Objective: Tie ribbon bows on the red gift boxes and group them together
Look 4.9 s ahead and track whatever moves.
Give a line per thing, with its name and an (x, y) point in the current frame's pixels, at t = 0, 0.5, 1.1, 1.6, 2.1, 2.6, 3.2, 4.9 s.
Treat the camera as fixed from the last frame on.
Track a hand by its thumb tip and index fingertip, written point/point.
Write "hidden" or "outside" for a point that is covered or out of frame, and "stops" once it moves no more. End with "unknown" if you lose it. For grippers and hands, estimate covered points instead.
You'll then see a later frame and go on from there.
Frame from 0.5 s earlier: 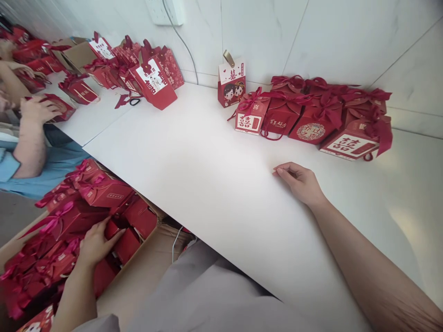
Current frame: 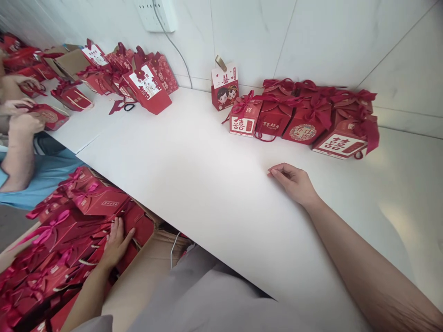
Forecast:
red gift box with ribbon, white label and cord handle: (244, 116) (244, 116) (242, 110) (239, 129) (263, 176) (263, 179) (278, 186) (270, 190)
left hand: (135, 229)/(123, 219) (123, 168)/(119, 165) (242, 95)/(241, 88) (234, 116)/(236, 106) (246, 155)/(262, 151) (249, 173)/(248, 166) (258, 171)/(257, 170) (265, 183)/(267, 184)
right hand: (273, 171)/(270, 173) (270, 169)/(266, 171) (269, 167)/(264, 168) (269, 165)/(265, 168) (300, 148)/(289, 152) (289, 172)/(280, 163) (316, 191)/(308, 181) (293, 183)/(298, 186)

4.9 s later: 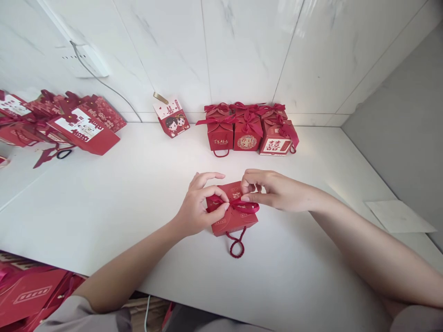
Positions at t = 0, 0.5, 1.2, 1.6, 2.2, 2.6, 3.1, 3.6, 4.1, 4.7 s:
red gift box with ribbon, white label and cord handle: (232, 208) (233, 208) (233, 206) (232, 207) (233, 207) (233, 211) (232, 213) (235, 221) (230, 208) (230, 208)
left hand: (225, 203)/(226, 204) (224, 203)/(224, 204) (153, 203)/(135, 201) (192, 189)/(191, 189) (213, 205)/(203, 212) (207, 212)/(191, 216) (203, 229)/(198, 231) (212, 241)/(205, 243) (224, 192)/(224, 197) (231, 196)/(234, 191)

